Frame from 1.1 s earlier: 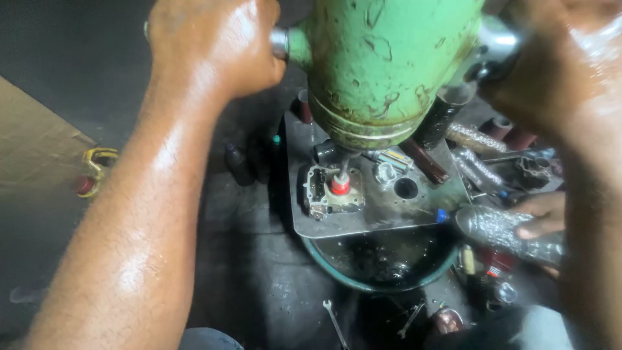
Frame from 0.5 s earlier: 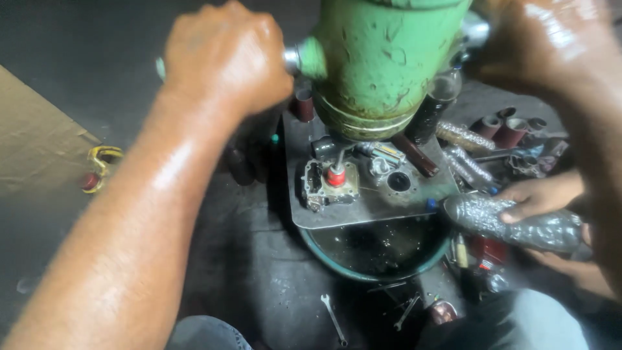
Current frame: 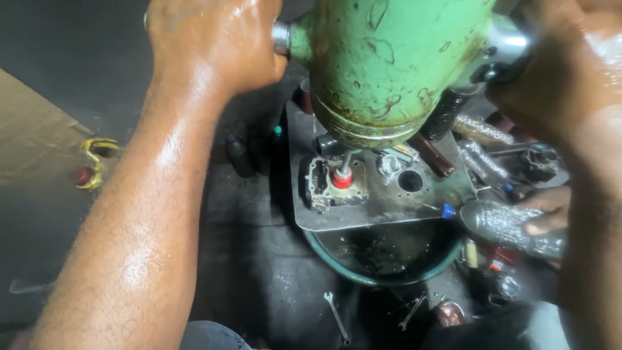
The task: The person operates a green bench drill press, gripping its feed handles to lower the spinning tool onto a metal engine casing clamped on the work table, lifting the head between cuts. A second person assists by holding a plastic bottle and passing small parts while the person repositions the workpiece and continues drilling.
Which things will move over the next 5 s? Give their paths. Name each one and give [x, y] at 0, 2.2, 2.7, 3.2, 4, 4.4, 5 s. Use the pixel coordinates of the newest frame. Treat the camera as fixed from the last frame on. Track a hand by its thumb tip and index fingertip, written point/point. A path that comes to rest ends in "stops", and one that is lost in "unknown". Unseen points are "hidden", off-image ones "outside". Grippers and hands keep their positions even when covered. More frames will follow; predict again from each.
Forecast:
green two-handled drill: [384, 66] [345, 57] [415, 52] [487, 16] [488, 36] [490, 39] [399, 90]
red-topped sandpaper mandrel: [342, 179] [342, 179] [342, 179] [339, 184] [335, 188] [381, 214] [382, 217]
blue-capped bottle of dark liquid: [445, 115] [445, 115] [445, 115] [445, 115] [445, 115] [443, 120] [440, 129]
metal engine cylinder block: [336, 186] [336, 186] [336, 186] [314, 193] [290, 201] [302, 211] [302, 211]
right hand: [493, 80]/[496, 14] [399, 175]/[498, 70] [515, 107]/outside [345, 205]/[336, 195] [343, 180]/[322, 154] [387, 198]/[372, 178] [416, 134]/[453, 117]

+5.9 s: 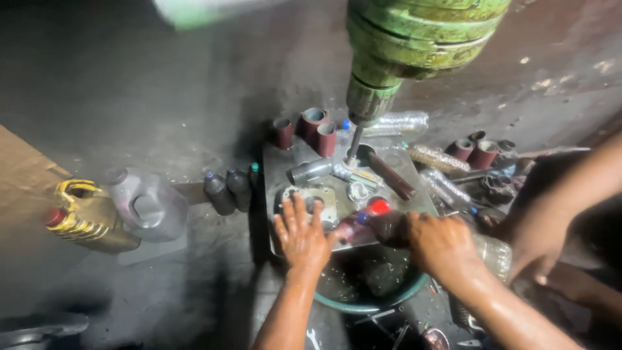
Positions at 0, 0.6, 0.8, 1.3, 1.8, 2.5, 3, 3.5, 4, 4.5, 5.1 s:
blue-capped bottle of dark liquid: [432, 241] [433, 247] [434, 240] [421, 235] [417, 240] [432, 241] [440, 227] [458, 235] [468, 233] [447, 228] [449, 229]
small silver piston: [358, 192] [358, 192] [358, 192] [358, 192] [358, 192] [358, 192] [358, 192] [358, 192] [350, 185] [318, 198] [312, 202]
metal engine cylinder block: [311, 207] [311, 207] [311, 207] [311, 207] [311, 207] [311, 207] [311, 206] [323, 212] [328, 214] stops
left hand: [346, 238]/[321, 201] [345, 243]/[328, 212] [348, 227]/[331, 198] [339, 221]/[316, 194] [326, 234]/[301, 208] [322, 217]/[302, 207] [306, 205]/[300, 204] [320, 195]/[315, 189] [349, 200]/[345, 176] [325, 211]/[322, 185] [310, 196]/[308, 195]
right hand: [419, 237]/[416, 221] [418, 247]/[416, 233] [416, 236]/[415, 222] [408, 228]/[406, 216] [399, 235]/[398, 231] [412, 226]/[412, 224] [418, 218]/[413, 209] [434, 231]/[431, 216] [439, 236]/[441, 217] [423, 218]/[415, 210] [426, 217]/[415, 206]

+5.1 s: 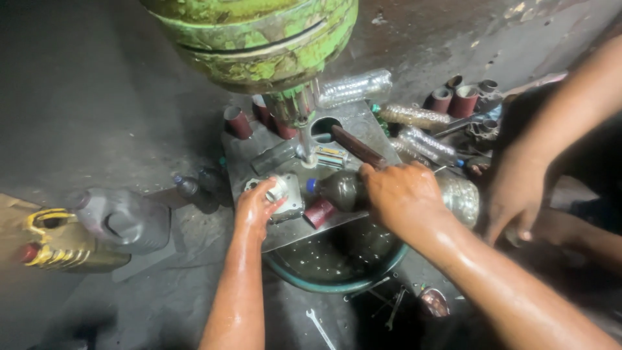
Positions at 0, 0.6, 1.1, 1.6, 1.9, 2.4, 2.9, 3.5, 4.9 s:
blue-capped bottle of dark liquid: [395, 195] [404, 196] [389, 186] [415, 152] [417, 142] [370, 124] [364, 105] stops
small silver piston: [277, 189] [279, 192] [280, 173] [276, 192] [279, 200] [285, 196] [285, 193] hidden hidden
metal engine cylinder block: [281, 200] [281, 200] [281, 200] [281, 200] [281, 200] [281, 200] [281, 200] [271, 207] [248, 197]
left hand: [273, 183]/[274, 182] [290, 183]/[282, 192] [284, 177]/[283, 168] [283, 202]/[283, 174] [284, 210]/[284, 175] [285, 205]/[286, 178] [290, 196]/[287, 158] [284, 195]/[282, 184] [258, 188]/[252, 169]
right hand: [380, 184]/[370, 174] [378, 183]/[378, 180] [378, 198]/[382, 168] [394, 176]/[422, 137] [396, 164]/[426, 126] [363, 105]/[374, 79] [336, 162]/[344, 151] [290, 195]/[299, 179] [270, 174]/[286, 158]

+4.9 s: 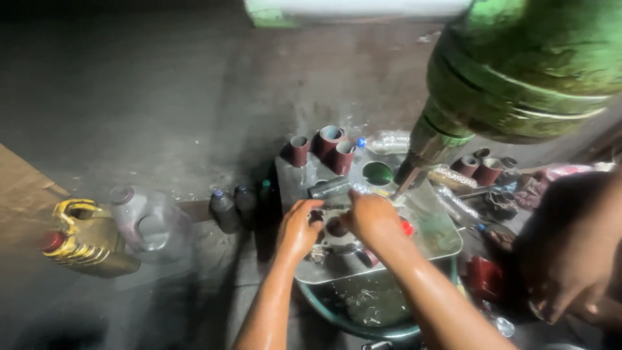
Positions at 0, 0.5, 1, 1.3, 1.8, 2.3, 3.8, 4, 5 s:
metal cylinder honing head: [384, 202] [384, 202] [384, 202] [384, 202] [384, 202] hidden [402, 223] [387, 240] [364, 230]
metal engine cylinder block: [330, 233] [351, 240] stops
dark brown wooden stick: hidden [335, 211] [339, 213] [341, 214] [342, 226] [345, 225] hidden [442, 214] [442, 214]
left hand: [323, 223]/[319, 203] [349, 222]/[332, 204] [357, 226]/[338, 211] [353, 224]/[336, 209] [348, 224]/[336, 212] [353, 231]/[342, 212] [400, 237]/[399, 209] [400, 227]/[396, 218] [374, 235]/[366, 212]
right hand: [343, 213]/[357, 200] [313, 186]/[335, 173] [303, 189]/[313, 175] [328, 132]/[339, 113] [306, 189]/[319, 173] [337, 181]/[350, 166] [425, 244]/[422, 201] [405, 249]/[402, 209] [403, 245]/[400, 235]

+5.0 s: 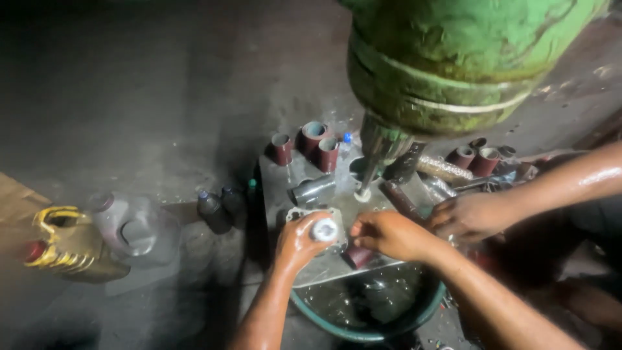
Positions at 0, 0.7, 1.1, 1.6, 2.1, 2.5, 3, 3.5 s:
green two-handled drill: [452, 58] [452, 58] [452, 58] [452, 58] [452, 58] [452, 58] [452, 58] [443, 36]
metal cylinder honing head: [325, 230] [309, 220] [307, 223] [307, 223] [310, 225] [312, 226] [313, 241] [364, 208]
metal engine cylinder block: [316, 233] [316, 233] [316, 233] [316, 247] [316, 246] [316, 247] [324, 251] [324, 251]
left hand: [334, 236]/[326, 213] [328, 243]/[317, 218] [326, 246]/[315, 223] [324, 242]/[314, 222] [323, 238]/[314, 225] [330, 244]/[309, 206] [317, 199]/[302, 167] [411, 145]/[377, 100]
right hand: [358, 245]/[356, 235] [320, 229]/[322, 218] [310, 232]/[314, 220] [302, 227]/[320, 211] [309, 224]/[322, 217] [316, 230]/[321, 211] [308, 237]/[331, 224] [521, 79]/outside

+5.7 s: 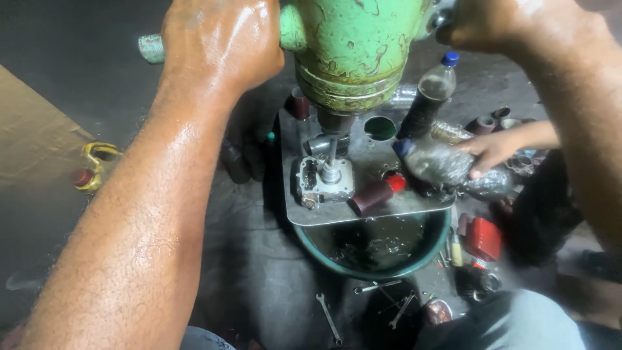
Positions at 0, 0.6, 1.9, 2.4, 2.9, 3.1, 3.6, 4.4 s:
green two-handled drill: [355, 49] [349, 58] [354, 55] [353, 53] [351, 55] [352, 60] [347, 71] [346, 71]
left hand: [259, 34]/[262, 15] [259, 57]/[257, 42] [257, 51]/[256, 36] [252, 40]/[254, 17] [252, 51]/[249, 25] [254, 46]/[253, 22] [258, 63]/[255, 42] [254, 50]/[254, 28]
right hand: [447, 30]/[452, 14] [446, 49]/[449, 12] [451, 46]/[463, 20] [460, 26]/[462, 13] [452, 48]/[461, 24] [450, 50]/[459, 29] [490, 59]/[500, 39] [450, 59]/[467, 46]

